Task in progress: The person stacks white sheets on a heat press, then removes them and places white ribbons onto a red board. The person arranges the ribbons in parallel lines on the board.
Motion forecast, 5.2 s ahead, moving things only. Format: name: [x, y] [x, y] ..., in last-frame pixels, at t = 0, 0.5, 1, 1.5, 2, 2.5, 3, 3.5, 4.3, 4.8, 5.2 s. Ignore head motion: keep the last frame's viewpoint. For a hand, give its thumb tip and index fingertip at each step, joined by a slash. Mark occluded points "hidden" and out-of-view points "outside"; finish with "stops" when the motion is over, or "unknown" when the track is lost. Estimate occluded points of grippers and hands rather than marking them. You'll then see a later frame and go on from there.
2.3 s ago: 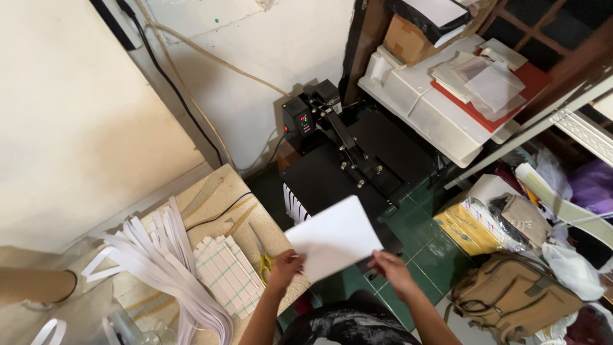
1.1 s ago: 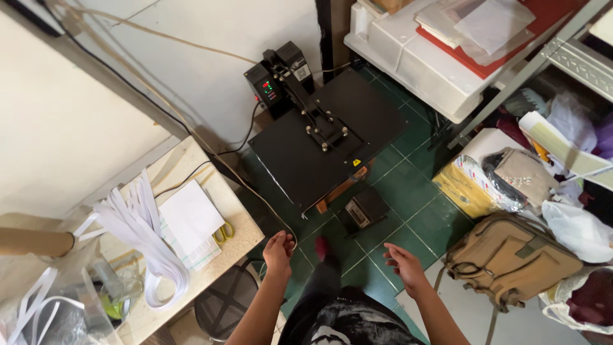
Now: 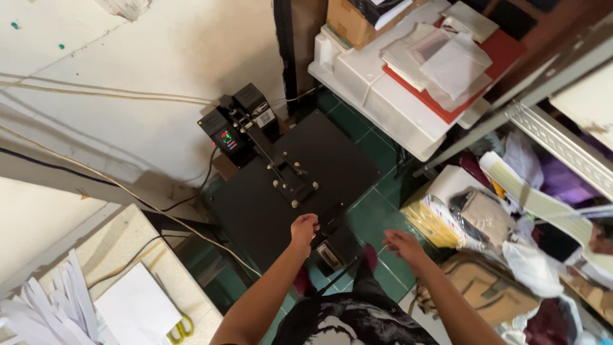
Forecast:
black heat press lid with lever: [292, 190] [292, 187] [294, 194] [294, 190] [291, 187] [300, 174] [295, 169] [287, 170] stops
red sliding press board: hidden hidden hidden hidden hidden [345, 201] [345, 201] [320, 218] [325, 224] [331, 235] [331, 237]
left hand: [316, 217]/[317, 215] [345, 230]/[322, 213] [335, 227]/[335, 234] [331, 217]/[334, 225] [338, 217]/[329, 217] [319, 167]/[300, 136] [308, 128]/[280, 92] [339, 256]/[331, 238] [385, 280]/[365, 271] [394, 302]/[379, 281] [217, 298]/[209, 300]
right hand: [387, 233]/[382, 232] [342, 216]/[342, 223] [331, 209]/[317, 219] [330, 202]/[317, 213] [344, 190]/[321, 210] [346, 197]/[340, 199] [365, 282]/[363, 283] [388, 334]/[385, 335] outside outside outside

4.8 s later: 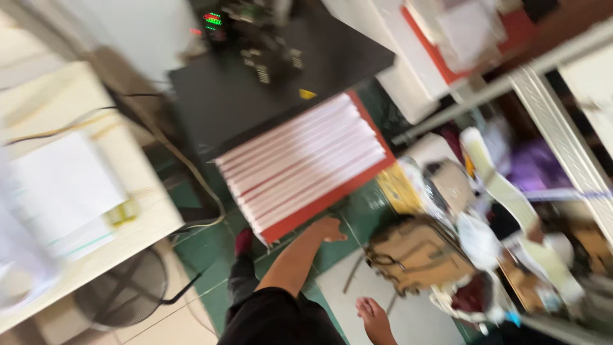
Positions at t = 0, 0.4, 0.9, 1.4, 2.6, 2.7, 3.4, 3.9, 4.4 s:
white paper sheet: [65, 182] [65, 182] [69, 183] [183, 297] [232, 268] [250, 331] [222, 210] [217, 223] [205, 206]
left hand: [352, 241]/[341, 222] [166, 198]/[157, 198] [90, 206]/[86, 196] [153, 274]/[162, 257] [217, 263]/[219, 258] [238, 284]/[251, 279] [224, 222]/[232, 210] [221, 232]/[226, 214] [223, 215]/[232, 207]
right hand: [353, 294]/[352, 291] [321, 289]/[320, 292] [197, 288]/[208, 276] [237, 289]/[266, 255] [261, 321]/[271, 304] [251, 344]/[255, 328] outside/[303, 336] [283, 342]/[285, 330] outside/[291, 339]

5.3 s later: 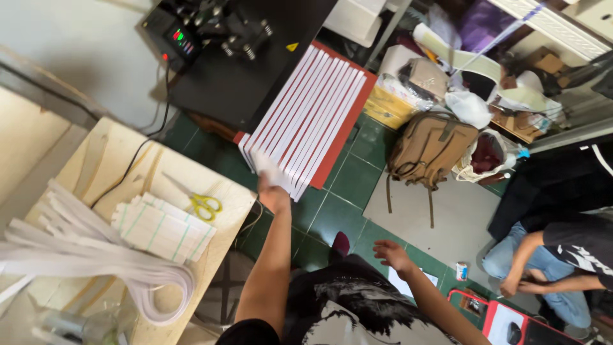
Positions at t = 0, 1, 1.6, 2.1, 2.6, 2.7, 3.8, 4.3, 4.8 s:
white paper sheet: [270, 171] [375, 145] [323, 110] [341, 86] [405, 68] [321, 134] [362, 54] [303, 169] [258, 177]
left hand: [280, 172]/[278, 161] [350, 149]/[348, 141] [281, 201]/[287, 207] [295, 240]/[292, 242] [291, 231]/[287, 231] [295, 234]/[292, 234] [292, 243]/[290, 244] [281, 189]/[293, 184] [275, 193]/[258, 179]
right hand: [371, 243]/[368, 237] [382, 123]/[381, 112] [340, 126]/[338, 120] [344, 105]/[344, 99] [393, 84]/[398, 79] [345, 139]/[341, 136] [355, 91]/[361, 82] [322, 155]/[311, 156] [363, 169]/[361, 156]

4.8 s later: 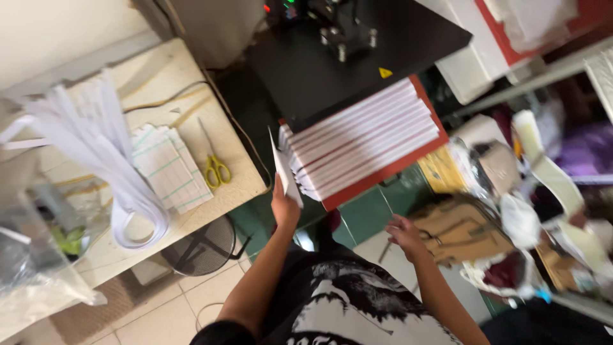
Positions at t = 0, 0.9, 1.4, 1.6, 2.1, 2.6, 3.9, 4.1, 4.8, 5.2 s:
white paper sheet: [284, 171] [331, 163] [399, 172] [279, 168] [425, 149] [462, 176] [453, 156] [304, 154] [253, 164] [182, 157]
left hand: [290, 194]/[283, 172] [315, 180]/[317, 167] [369, 177]/[377, 165] [290, 181]/[279, 168] [389, 162]/[398, 150] [423, 169]/[442, 164] [419, 160]/[423, 160] [309, 165]/[308, 160] [239, 196]/[233, 181] [199, 186]/[201, 182]
right hand: [383, 223]/[389, 209] [379, 257]/[385, 234] [402, 210]/[401, 192] [419, 190]/[417, 174] [413, 201]/[400, 189] [415, 205]/[404, 192] [428, 201]/[421, 190] [437, 199]/[431, 191] [393, 181]/[388, 176] [386, 182]/[383, 180]

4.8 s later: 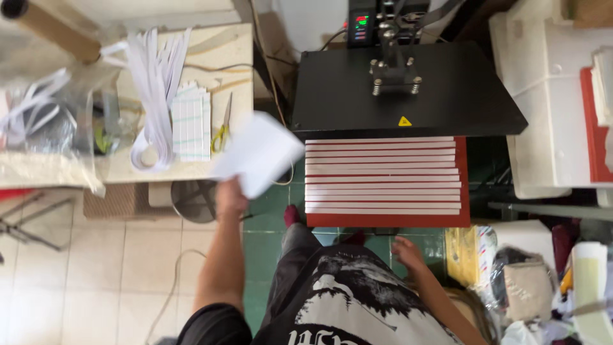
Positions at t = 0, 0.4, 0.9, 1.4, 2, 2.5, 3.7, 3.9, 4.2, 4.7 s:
white paper sheet: [259, 153] [210, 122] stops
bunch of white ribbons: [382, 176] [382, 176] [382, 176] [382, 176] [360, 181] [363, 184] [365, 192] [371, 191] [368, 191] [332, 188]
left hand: [237, 174]/[240, 159] [215, 151]/[219, 148] [304, 186]/[305, 186] [312, 140]/[309, 135] [310, 136]/[314, 138] [310, 170]/[315, 166] [320, 211]/[319, 196] [320, 207]/[321, 198] [304, 210]/[306, 201] [302, 198]/[307, 186]
right hand: [389, 236]/[389, 229] [382, 233]/[382, 230] [310, 243]/[317, 240] [274, 287]/[279, 286] [235, 323]/[239, 319] [237, 326]/[243, 319] [242, 307]/[244, 305] [251, 304]/[252, 301] [257, 301]/[257, 299] [302, 261]/[308, 261]

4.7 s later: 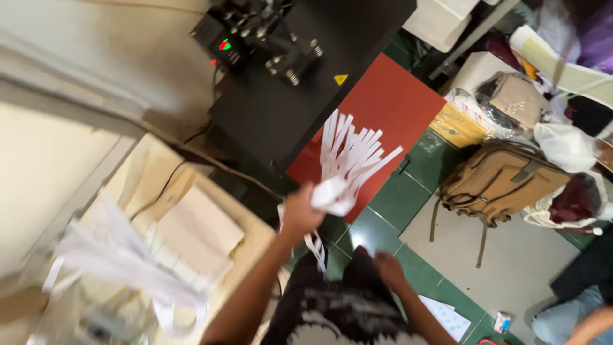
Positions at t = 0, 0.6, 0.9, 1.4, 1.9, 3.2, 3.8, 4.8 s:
bunch of white ribbons: [337, 177] [296, 278] outside outside outside outside outside outside
left hand: [325, 208]/[317, 197] [295, 278]/[279, 262] outside outside outside outside outside outside
right hand: [369, 251]/[371, 246] [316, 315]/[273, 265] outside outside outside outside outside outside

